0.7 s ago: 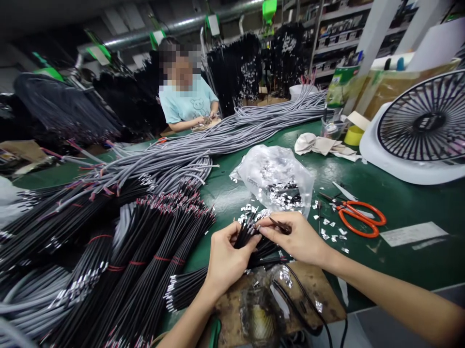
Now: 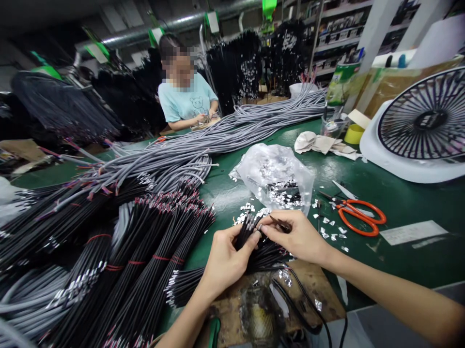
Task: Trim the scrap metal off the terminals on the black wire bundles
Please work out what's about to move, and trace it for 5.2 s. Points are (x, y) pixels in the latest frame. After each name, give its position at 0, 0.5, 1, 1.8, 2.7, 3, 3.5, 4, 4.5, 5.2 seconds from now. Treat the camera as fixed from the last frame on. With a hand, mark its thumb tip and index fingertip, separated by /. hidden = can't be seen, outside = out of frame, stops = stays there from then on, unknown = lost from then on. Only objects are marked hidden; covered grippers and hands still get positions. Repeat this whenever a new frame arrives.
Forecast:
small black thread snips: (280, 224) (283, 224) (285, 256) (279, 224) (273, 233) (273, 233) (277, 232) (285, 211) (275, 221) (275, 231)
left hand: (259, 236)/(257, 246) (260, 238)/(258, 242) (271, 241)/(261, 257) (258, 237)/(257, 241) (253, 231)/(243, 236) (254, 232)/(245, 237) (262, 238)/(257, 237) (260, 235)/(261, 243) (255, 234)/(251, 238) (256, 234)/(251, 236)
right hand: (263, 227)/(258, 232) (264, 231)/(257, 232) (270, 240)/(258, 239) (264, 226)/(258, 231) (260, 231)/(250, 225) (260, 229)/(251, 226) (262, 233)/(255, 234) (277, 213)/(269, 210) (264, 230)/(257, 216) (263, 230)/(254, 228)

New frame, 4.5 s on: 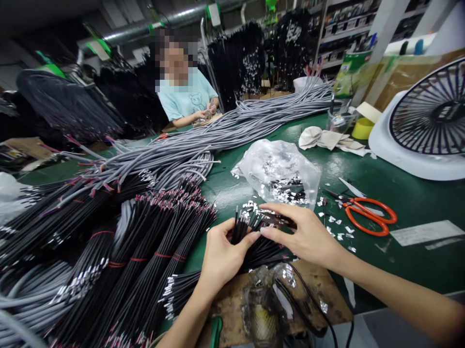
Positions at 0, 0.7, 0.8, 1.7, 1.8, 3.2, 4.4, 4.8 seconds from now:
small black thread snips: (278, 219) (279, 230) (278, 230) (282, 227) (281, 227) (277, 221) (280, 228) (280, 229)
left hand: (258, 232)/(254, 236) (259, 233)/(254, 235) (259, 231)/(254, 236) (265, 236)/(260, 237) (268, 236)/(263, 248) (259, 230)/(255, 234) (258, 230)/(251, 231) (258, 230)/(251, 236)
right hand: (267, 228)/(260, 214) (266, 228)/(257, 226) (266, 228)/(257, 226) (268, 230)/(263, 236) (271, 229)/(261, 232) (263, 226)/(256, 211) (265, 227)/(257, 222) (265, 228)/(258, 225)

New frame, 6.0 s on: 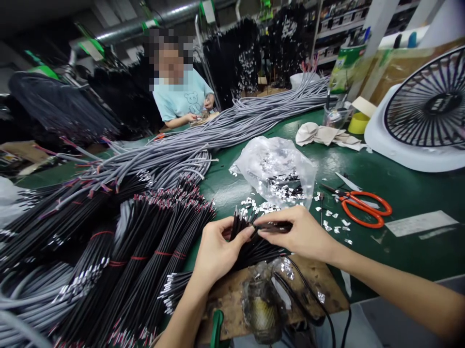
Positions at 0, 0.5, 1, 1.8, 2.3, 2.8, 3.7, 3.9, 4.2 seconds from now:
small black thread snips: (275, 227) (273, 226) (275, 226) (278, 222) (279, 231) (280, 228) (283, 221) (274, 220) (275, 227)
left hand: (254, 228)/(252, 236) (257, 229)/(253, 229) (257, 229)/(250, 231) (259, 231)/(254, 241) (261, 236)/(258, 236) (262, 234)/(259, 237) (254, 230)/(256, 236) stops
right hand: (264, 230)/(255, 226) (261, 226)/(253, 217) (262, 225)/(255, 220) (262, 225)/(256, 218) (265, 231)/(254, 229) (265, 231)/(257, 230) (274, 217)/(265, 216) (260, 227)/(253, 211) (261, 223)/(252, 218)

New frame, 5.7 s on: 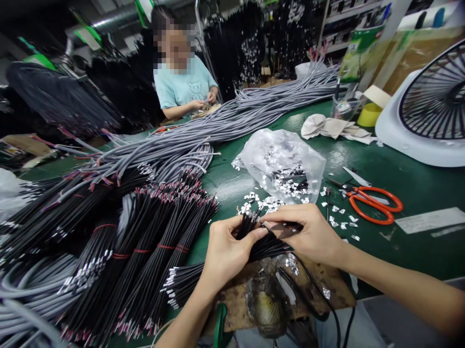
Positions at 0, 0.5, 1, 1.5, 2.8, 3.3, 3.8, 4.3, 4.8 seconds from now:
small black thread snips: (285, 229) (286, 228) (282, 223) (279, 212) (286, 218) (288, 211) (282, 217) (286, 215) (289, 222)
left hand: (266, 229)/(263, 231) (266, 228)/(260, 230) (275, 234)/(272, 250) (261, 220)/(258, 231) (269, 228)/(263, 228) (268, 227)/(269, 241) (261, 222)/(255, 234) (262, 221)/(260, 225) (268, 227)/(260, 228)
right hand: (271, 228)/(260, 226) (273, 226)/(259, 227) (275, 223)/(262, 224) (266, 217)/(259, 200) (270, 222)/(262, 223) (278, 213)/(268, 211) (266, 216)/(257, 208) (269, 213)/(260, 215) (272, 224)/(261, 220)

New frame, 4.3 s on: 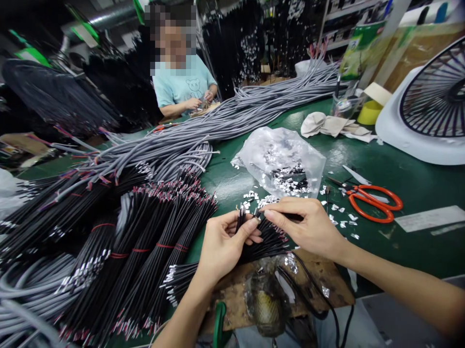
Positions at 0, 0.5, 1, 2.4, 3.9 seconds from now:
left hand: (261, 221)/(259, 225) (267, 226)/(259, 228) (266, 225)/(256, 231) (264, 225)/(251, 240) (263, 228)/(252, 236)
right hand: (269, 213)/(260, 214) (271, 223)/(260, 219) (273, 226)/(261, 218) (266, 220)/(257, 218) (264, 224)/(257, 222)

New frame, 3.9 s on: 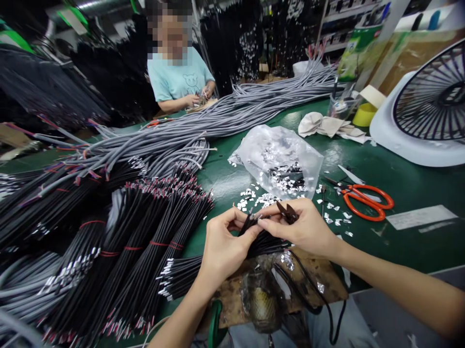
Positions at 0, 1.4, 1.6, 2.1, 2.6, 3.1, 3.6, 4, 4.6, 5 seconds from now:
small black thread snips: (288, 213) (294, 203) (287, 208) (289, 210) (289, 207) (290, 209) (290, 207) (290, 209) (282, 214) (286, 203)
left hand: (260, 225)/(249, 233) (267, 218)/(266, 224) (262, 216)/(260, 216) (263, 219)/(258, 229) (260, 220)/(255, 217) (259, 217)/(259, 221) (260, 216)/(259, 219) (259, 219)/(258, 218) (264, 219)/(260, 225) (263, 217)/(263, 229)
right hand: (262, 221)/(254, 219) (267, 211)/(260, 207) (269, 214)/(262, 216) (264, 214)/(254, 212) (265, 215)/(256, 213) (266, 215)/(257, 214) (266, 213)/(258, 214) (267, 211)/(258, 213) (269, 213)/(259, 212) (268, 213)/(264, 218)

